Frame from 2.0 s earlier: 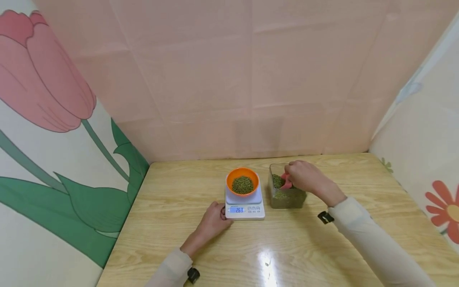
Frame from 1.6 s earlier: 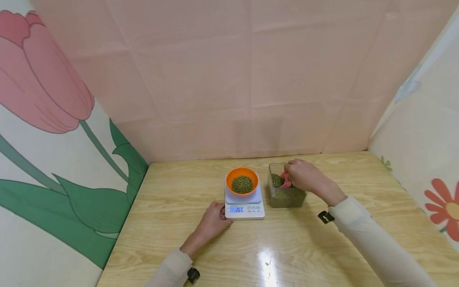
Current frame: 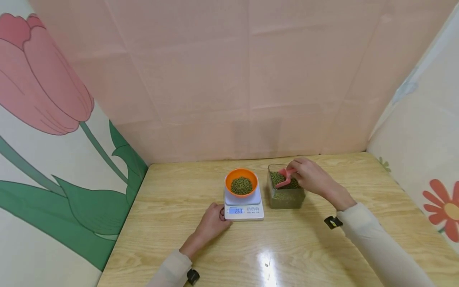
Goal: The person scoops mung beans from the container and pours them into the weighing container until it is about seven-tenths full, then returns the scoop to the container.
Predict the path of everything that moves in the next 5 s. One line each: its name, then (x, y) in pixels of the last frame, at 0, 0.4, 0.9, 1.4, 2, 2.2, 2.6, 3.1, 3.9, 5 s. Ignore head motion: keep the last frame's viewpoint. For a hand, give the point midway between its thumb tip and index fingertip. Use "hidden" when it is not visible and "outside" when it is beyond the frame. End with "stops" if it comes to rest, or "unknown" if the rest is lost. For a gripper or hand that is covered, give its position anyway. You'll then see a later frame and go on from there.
pink plastic scoop: (284, 177) (284, 176) (284, 175) (285, 174) (286, 173) (286, 173) (287, 172) (289, 171) (290, 170) (289, 166)
right hand: (298, 172) (299, 172) (301, 172) (303, 171) (305, 171) (305, 171) (308, 170) (310, 169) (312, 169) (309, 166)

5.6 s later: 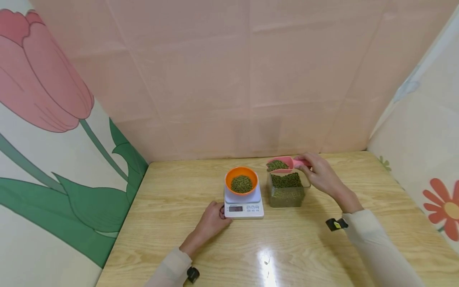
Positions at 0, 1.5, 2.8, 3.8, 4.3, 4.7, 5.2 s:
pink plastic scoop: (283, 164) (266, 165) (263, 168) (259, 169) stops
right hand: (303, 163) (286, 165) (282, 166) (278, 166) stops

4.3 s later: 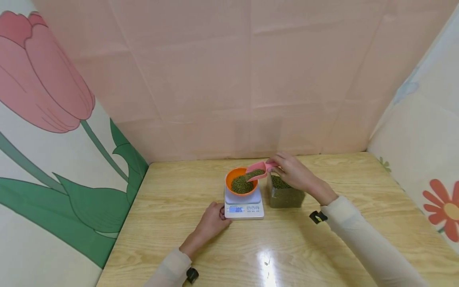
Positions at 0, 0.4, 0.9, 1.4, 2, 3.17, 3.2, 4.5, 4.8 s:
pink plastic scoop: (258, 171) (258, 171) (258, 171) (258, 171) (258, 171) (270, 166) (270, 166) (286, 166) (290, 167)
right hand: (277, 167) (276, 167) (275, 168) (275, 168) (276, 168) (289, 164) (289, 164) (307, 163) (308, 163)

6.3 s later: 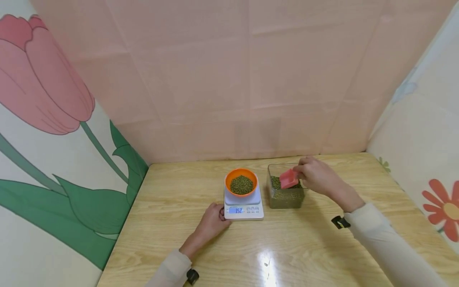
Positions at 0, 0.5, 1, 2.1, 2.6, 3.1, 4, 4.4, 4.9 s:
right hand: (305, 175) (302, 177) (299, 179) (295, 179) (292, 182) (293, 181) (293, 176) stops

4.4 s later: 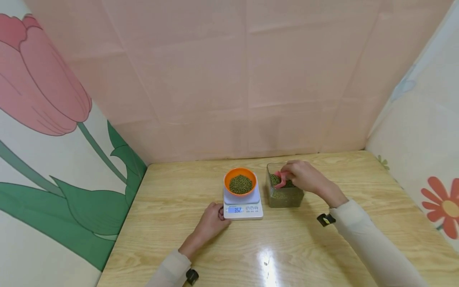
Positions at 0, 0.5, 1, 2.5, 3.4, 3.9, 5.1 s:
pink plastic scoop: (282, 178) (282, 177) (282, 176) (284, 173) (285, 171) (288, 169) (289, 165)
right hand: (292, 174) (292, 174) (295, 172) (302, 169) (306, 167) (308, 166) (309, 163)

